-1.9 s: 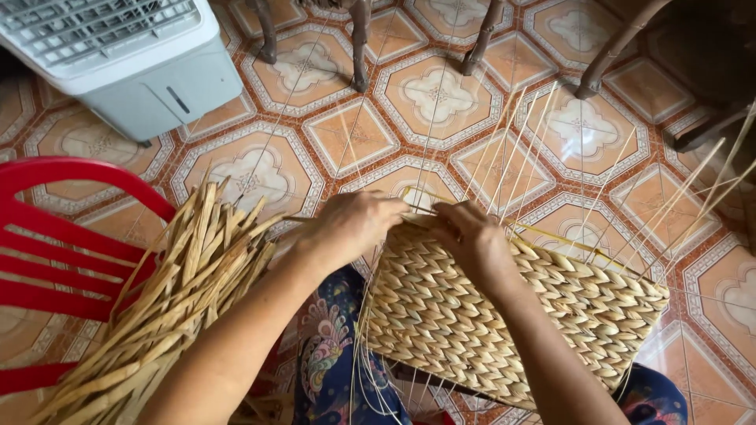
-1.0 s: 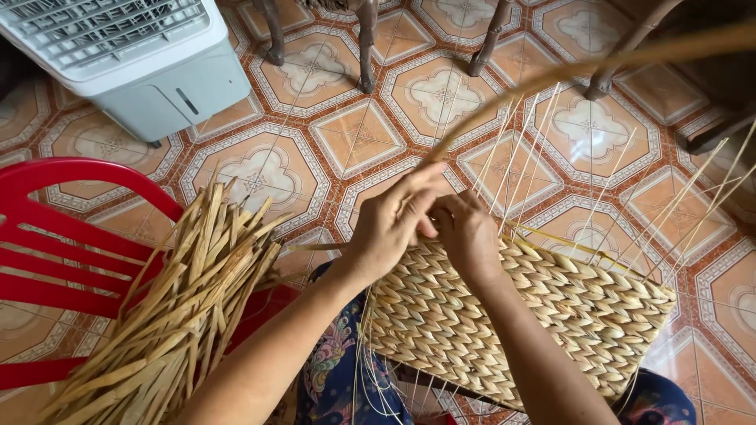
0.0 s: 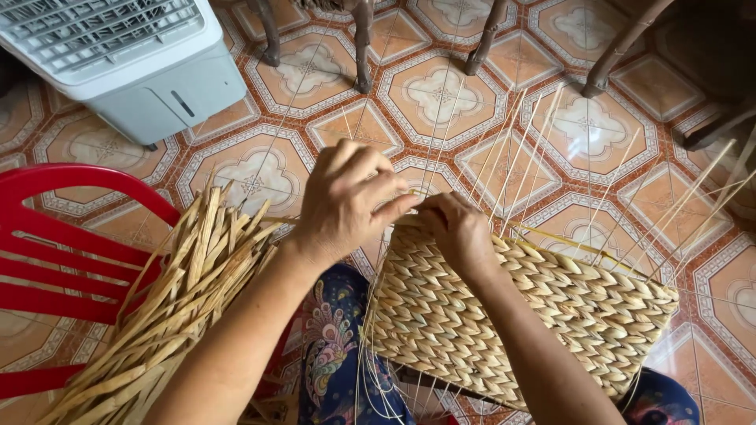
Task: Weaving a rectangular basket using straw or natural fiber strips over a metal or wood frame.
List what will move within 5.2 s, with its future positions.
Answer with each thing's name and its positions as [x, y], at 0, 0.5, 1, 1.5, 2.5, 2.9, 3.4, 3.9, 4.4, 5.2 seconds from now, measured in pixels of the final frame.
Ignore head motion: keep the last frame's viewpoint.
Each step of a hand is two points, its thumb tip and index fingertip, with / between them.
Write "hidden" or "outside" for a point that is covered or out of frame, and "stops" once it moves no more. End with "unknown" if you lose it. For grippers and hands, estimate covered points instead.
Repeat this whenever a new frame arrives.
long dried straw strip: [404, 220] [305, 239] [376, 243] [392, 208] [378, 132] [431, 99] [424, 243] [471, 224] [455, 223] [360, 97]
short dried straw strip: [408, 201] [416, 160] [371, 217] [370, 217] [365, 268] [372, 260] [379, 259] [371, 258] stops
left hand: [415, 202]/[400, 187] [432, 225]/[425, 222] [377, 208]/[372, 189] [390, 205]/[385, 199] [402, 216]/[410, 216] [405, 214]/[413, 218] [411, 211]/[423, 215] [388, 209]/[400, 205] [378, 204]/[388, 203] [384, 111]/[401, 111]
right hand: [422, 212]/[423, 208] [436, 204]/[438, 199] [430, 204]/[434, 201] [410, 220]/[412, 206] [443, 228]/[414, 208] [426, 223]/[420, 216] [417, 213]/[418, 213] [460, 228]/[447, 211] [479, 227]/[469, 213] [460, 200]/[445, 187]

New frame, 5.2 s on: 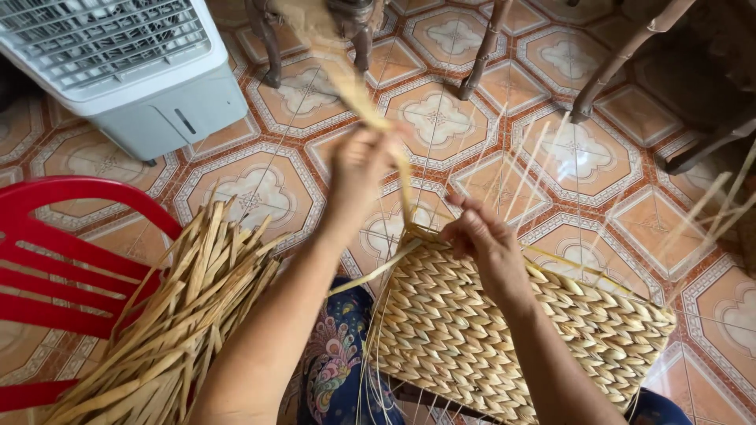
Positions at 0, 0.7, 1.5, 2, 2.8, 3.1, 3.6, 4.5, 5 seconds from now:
woven straw basket on yellow metal frame: [512, 327] [516, 327] [512, 323] [515, 326] [515, 325] [517, 324] [524, 321] stops
long dried straw strip: [372, 118] [484, 296] [436, 212] [423, 227] [400, 231] [385, 241] [380, 258] [416, 240] [436, 240]
left hand: [395, 132]/[410, 132] [417, 224]/[421, 222] [402, 208]/[407, 204] [402, 214]/[405, 210] [402, 216]/[409, 214] [400, 222]/[409, 219] [402, 234]/[408, 229] [409, 238]/[413, 234] [412, 241]/[418, 231]
right hand: [465, 217]/[450, 205] [512, 372]/[494, 350] [434, 228]/[437, 222] [428, 232]/[425, 220] [425, 229]/[422, 230] [432, 188]/[428, 180] [430, 237]/[429, 243] [450, 242]/[430, 238] [451, 242]/[459, 250]

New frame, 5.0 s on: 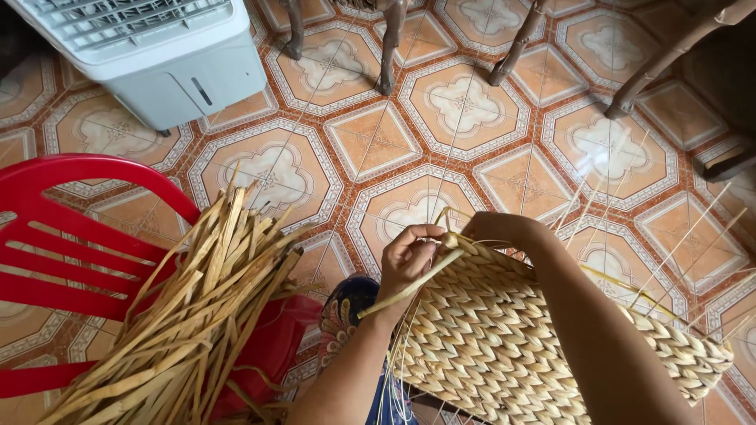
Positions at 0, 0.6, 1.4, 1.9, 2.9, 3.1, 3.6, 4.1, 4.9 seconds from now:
short dried straw strip: [411, 284] [454, 255] [449, 233] [455, 225] [482, 222] [479, 221] [470, 221] [469, 225] [477, 227]
left hand: [434, 244]/[441, 234] [442, 268]/[440, 241] [436, 235]/[443, 237] [444, 233]/[447, 240] [473, 241]/[471, 235] [470, 242]/[466, 244] [463, 246]/[466, 240] [464, 249]/[439, 224] [456, 246]/[449, 245]
right hand: [469, 244]/[477, 253] [468, 244]/[468, 248] [464, 243]/[462, 242] [462, 233]/[457, 224] [464, 206]/[473, 203] [466, 209]/[466, 203] [464, 211]/[464, 207] [462, 223]/[461, 222] [455, 238]/[449, 241]

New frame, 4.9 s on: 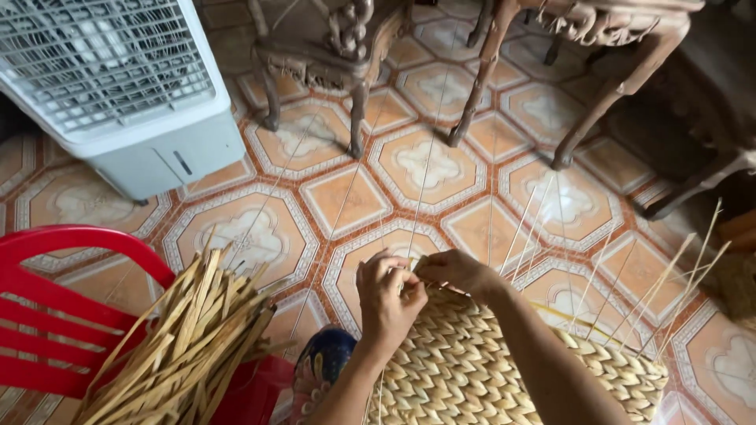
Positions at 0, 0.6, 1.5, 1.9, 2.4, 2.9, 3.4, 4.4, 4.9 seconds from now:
woven straw basket on yellow metal frame: [508, 366] [515, 374] stops
short dried straw strip: [416, 267] [423, 261] [446, 283] [445, 286] [438, 288] [437, 284] hidden hidden hidden
left hand: [416, 283]/[409, 283] [413, 273]/[415, 251] [445, 292]/[442, 282] [433, 284]/[433, 280] [425, 285]/[428, 279] [429, 286]/[429, 278] [424, 264]/[417, 279] [419, 276]/[430, 278] [415, 275]/[418, 279]
right hand: [418, 274]/[414, 278] [424, 267]/[424, 259] [458, 297]/[463, 291] [455, 304]/[462, 300] [446, 309]/[454, 305] [448, 306]/[454, 299] [436, 311]/[433, 287] [429, 299]/[436, 292] [442, 300]/[440, 290]

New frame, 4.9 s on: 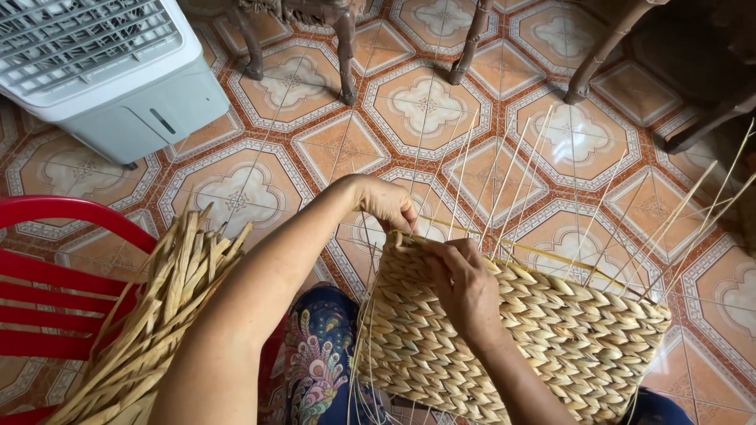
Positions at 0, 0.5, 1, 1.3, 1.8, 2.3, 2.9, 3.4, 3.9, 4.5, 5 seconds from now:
woven straw basket on yellow metal frame: [510, 333] [512, 338] [507, 338] [512, 346] [495, 343] [497, 337] [478, 319] [484, 319] [495, 321] [539, 278] [547, 212]
left hand: [409, 235]/[412, 239] [407, 237]/[404, 240] [401, 249]/[413, 248] [413, 253]/[423, 255] [357, 241]/[353, 237] [372, 253]/[373, 248] [360, 245]/[359, 246] [360, 246]/[360, 254] [369, 244]/[371, 248] [388, 200]/[386, 197] [477, 46]/[477, 62]
right hand: [433, 258]/[431, 249] [437, 251]/[438, 247] [599, 300]/[597, 300] [625, 341]/[630, 335] [639, 367]/[626, 347] [630, 369]/[623, 347] [604, 380]/[596, 356] [622, 384]/[609, 358] [596, 386]/[610, 356] [654, 329]/[660, 312] [624, 305]/[623, 299]

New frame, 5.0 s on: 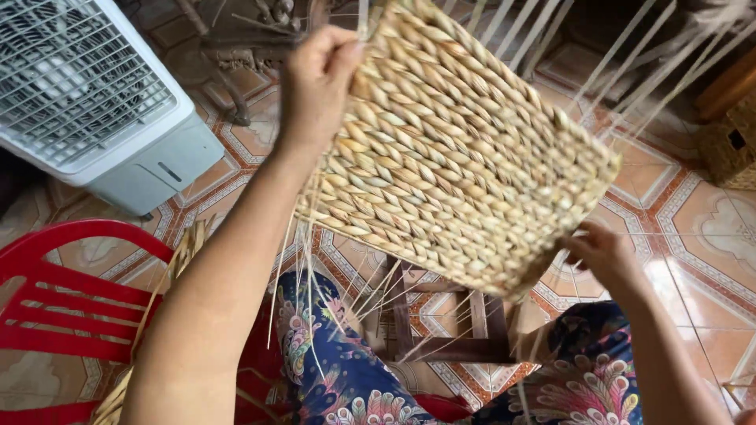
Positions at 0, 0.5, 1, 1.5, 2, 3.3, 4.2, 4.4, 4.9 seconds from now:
woven straw basket on yellow metal frame: [455, 153] [458, 171] [443, 180] [485, 185] [477, 129] [477, 295] [484, 297] [483, 299] [477, 296]
left hand: [355, 41]/[360, 52] [374, 53]/[378, 59] [471, 120]/[462, 107] [384, 69]/[393, 54] [368, 232]/[334, 198] [391, 405]/[394, 390] [394, 309]/[394, 281] [394, 310]/[390, 278] [383, 321]/[383, 297]
right hand: [567, 234]/[568, 231] [582, 230]/[571, 236] [461, 222]/[461, 169] [498, 158]/[489, 144] [609, 129]/[622, 130] [589, 351]/[616, 327] [409, 292]/[398, 276] [407, 293]/[397, 269] [429, 328]/[419, 304]

